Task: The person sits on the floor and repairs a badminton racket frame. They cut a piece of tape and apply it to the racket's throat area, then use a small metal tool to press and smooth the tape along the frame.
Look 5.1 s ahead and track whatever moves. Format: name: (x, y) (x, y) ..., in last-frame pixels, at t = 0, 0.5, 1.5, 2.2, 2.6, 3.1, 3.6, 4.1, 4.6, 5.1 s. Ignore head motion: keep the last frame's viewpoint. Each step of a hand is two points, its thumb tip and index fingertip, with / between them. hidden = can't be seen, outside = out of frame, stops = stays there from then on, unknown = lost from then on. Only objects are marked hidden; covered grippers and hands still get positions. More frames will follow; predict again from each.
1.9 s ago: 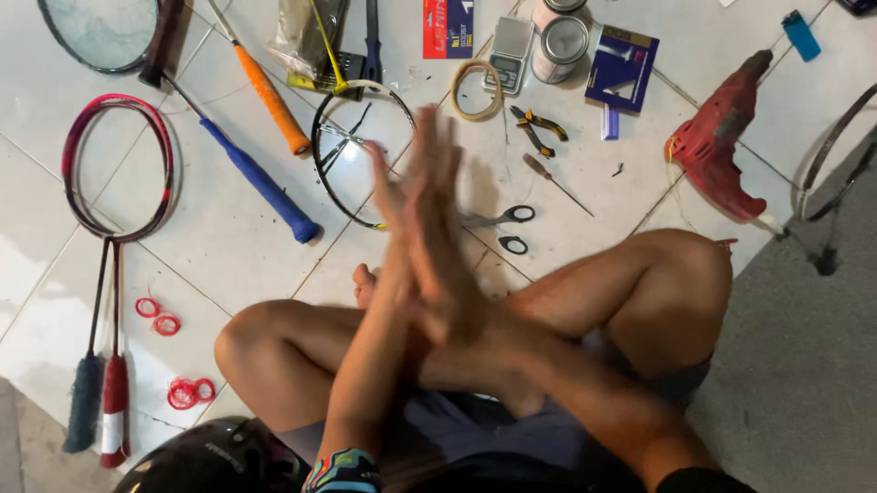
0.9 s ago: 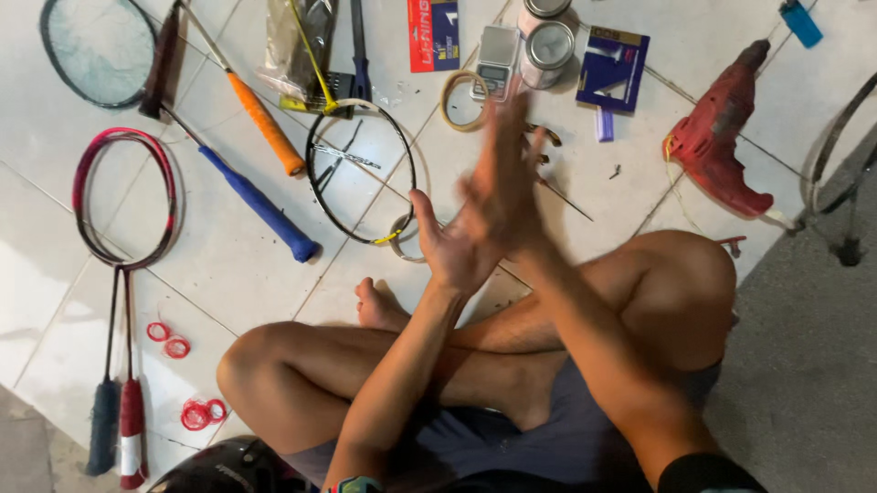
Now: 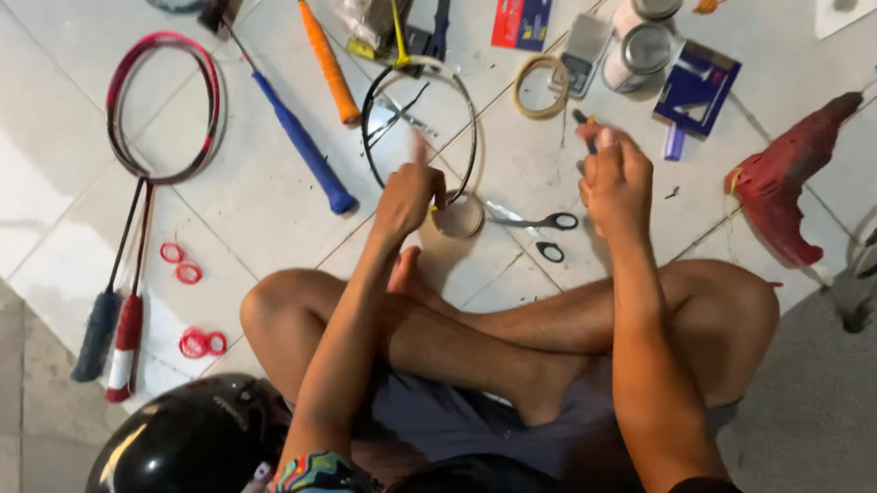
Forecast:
cream masking tape roll: (459, 216) (460, 213) (533, 182) (533, 218) (522, 239) (531, 249) (538, 256) (509, 242) (485, 231) (489, 248)
black-handled scissors: (534, 229) (534, 229) (534, 229) (534, 229) (534, 229) (534, 229) (534, 229) (534, 229) (551, 234) (591, 235)
left hand: (428, 134)/(452, 208) (466, 235)/(469, 231) (522, 220)/(525, 223) (549, 264)/(529, 157) (550, 241)/(523, 214) (553, 245)/(520, 196) (562, 263)/(558, 189) (532, 244)/(531, 152) (510, 246)/(505, 137) (508, 270)/(516, 160)
right hand: (608, 132)/(582, 130) (711, 151)/(592, 155) (551, 185)/(600, 129) (560, 177)/(604, 153) (567, 160)/(610, 124) (571, 157)/(614, 129) (573, 166)/(612, 133) (584, 219)/(589, 192) (556, 244)/(570, 240) (608, 257)/(626, 253)

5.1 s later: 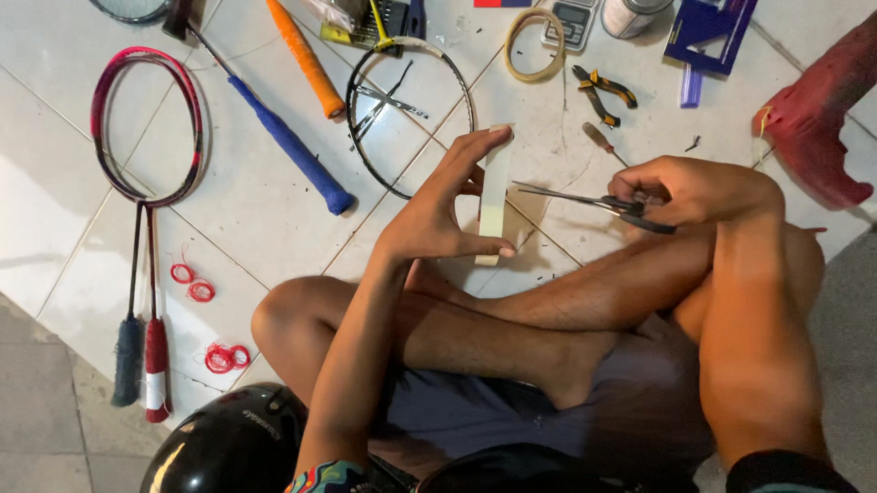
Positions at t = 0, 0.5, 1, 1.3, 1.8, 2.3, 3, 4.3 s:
cream masking tape roll: (488, 236) (499, 240) (501, 239) (500, 239) (499, 239) (470, 241) hidden (490, 217)
black-handled scissors: (600, 204) (579, 211) (581, 211) (581, 210) (579, 212) (569, 189) (536, 198) (536, 198)
cut piece of masking tape: hidden hidden hidden hidden (512, 152) (508, 171) (529, 150) (565, 145)
left hand: (512, 256)/(507, 135) (524, 266)/(523, 143) (525, 266)/(525, 143) (525, 265)/(525, 143) (525, 263)/(521, 138) (504, 246)/(509, 159) (529, 202)/(538, 188) (421, 209)/(422, 208)
right hand: (622, 224)/(642, 217) (604, 236)/(630, 217) (603, 235)/(633, 214) (603, 236)/(634, 212) (601, 237)/(637, 216) (587, 213)/(605, 193) (551, 149)/(549, 134) (565, 128)/(572, 128)

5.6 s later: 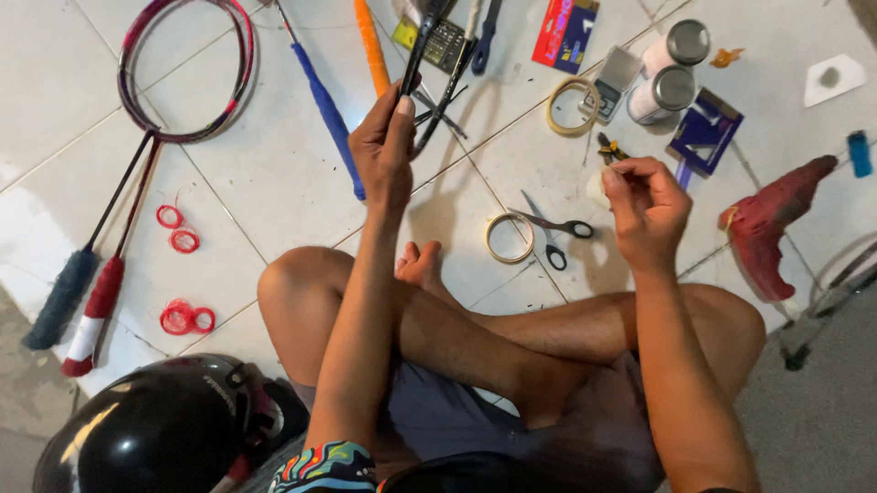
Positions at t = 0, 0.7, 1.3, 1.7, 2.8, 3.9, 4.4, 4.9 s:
black and yellow badminton racket: (438, 68) (583, 275) (673, 348) (689, 403) (675, 415) (708, 391) stops
cut piece of masking tape: (599, 186) (615, 314) outside outside (659, 317) (632, 299) (638, 294) (625, 290)
left hand: (405, 105)/(411, 78) (507, 141)/(525, 104) (586, 257)/(592, 205) (616, 297)/(613, 247) (613, 298)/(619, 256) (617, 272)/(623, 253) (609, 267)/(613, 252) (619, 279)/(616, 267)
right hand: (611, 173)/(616, 170) (615, 294)/(617, 295) (763, 441)/(749, 451) outside (667, 303)/(662, 291) (648, 280)/(640, 278) (641, 267)/(637, 271) (640, 266)/(636, 272)

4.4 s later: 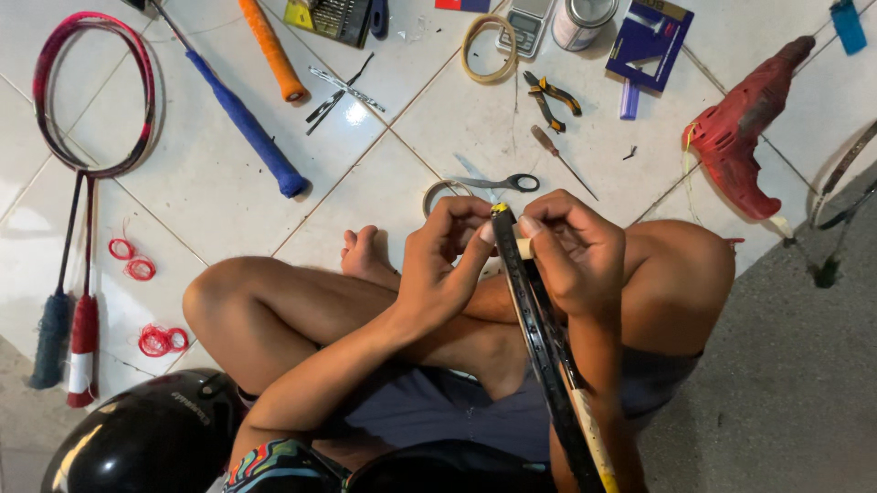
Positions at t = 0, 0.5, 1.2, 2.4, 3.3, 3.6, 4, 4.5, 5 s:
cut piece of masking tape: (523, 248) (508, 246) stops
left hand: (484, 224)/(489, 206) (495, 235)/(492, 222) (486, 229)/(488, 229) (484, 224)/(487, 224) (481, 235)/(484, 231) (479, 234)/(484, 233) (482, 233)/(484, 233) (481, 230)/(483, 230) (486, 234)/(487, 220)

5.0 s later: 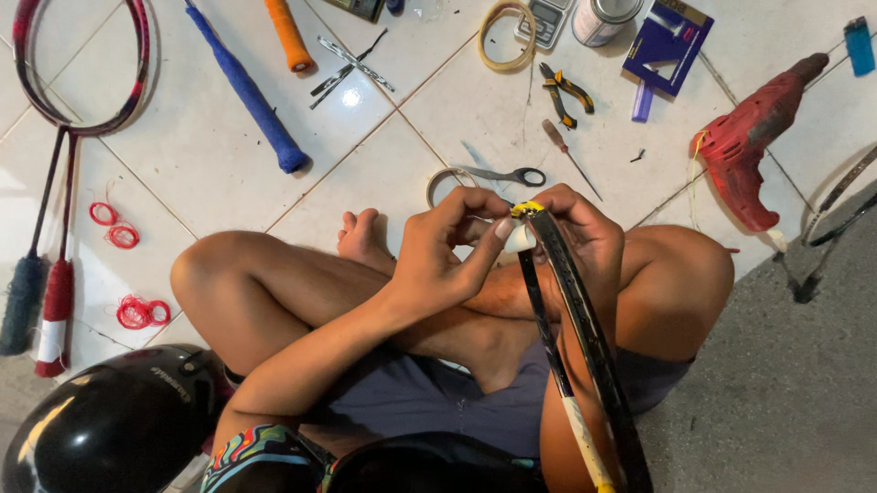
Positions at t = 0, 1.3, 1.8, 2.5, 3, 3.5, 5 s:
cut piece of masking tape: (519, 237) (513, 241) (512, 243) (510, 245) (513, 245) (513, 253) (516, 255)
right hand: (539, 216)/(532, 216) (534, 208)/(526, 215) (531, 208)/(523, 217) (540, 219)/(532, 215) (514, 258)/(515, 250) (547, 272)/(517, 273) (515, 266)/(548, 229)

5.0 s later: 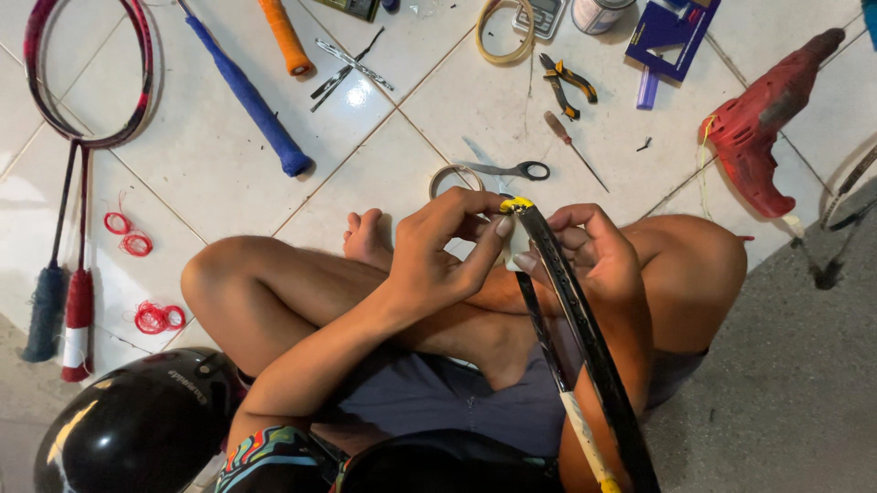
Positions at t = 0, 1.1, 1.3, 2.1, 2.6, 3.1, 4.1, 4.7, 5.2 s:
black and yellow badminton racket: (575, 349) (554, 351) (553, 348) (553, 344) (552, 344) (555, 343) (526, 304) (536, 335) (541, 333)
cut piece of masking tape: (518, 252) (522, 234) (517, 240) (498, 261) (496, 261) (495, 260) (478, 212) (462, 229) (468, 230)
wooden-handled metal awl: (573, 147) (573, 147) (573, 147) (573, 147) (573, 147) (573, 147) (567, 146) (622, 134) (653, 285)
left hand: (503, 219)/(505, 204) (502, 216)/(505, 203) (515, 223)/(512, 196) (496, 212)/(498, 202) (493, 206)/(499, 200) (496, 208)/(497, 196) (471, 166)/(470, 162) (471, 185)/(466, 169) (478, 198)/(477, 178)
right hand: (518, 262)/(550, 224) (519, 241)/(517, 249) (518, 235)/(511, 248) (496, 237)/(500, 270) (505, 257)/(503, 259) (493, 249)/(503, 260) (564, 168)/(566, 169) (596, 154)/(602, 153) (617, 260)/(623, 260)

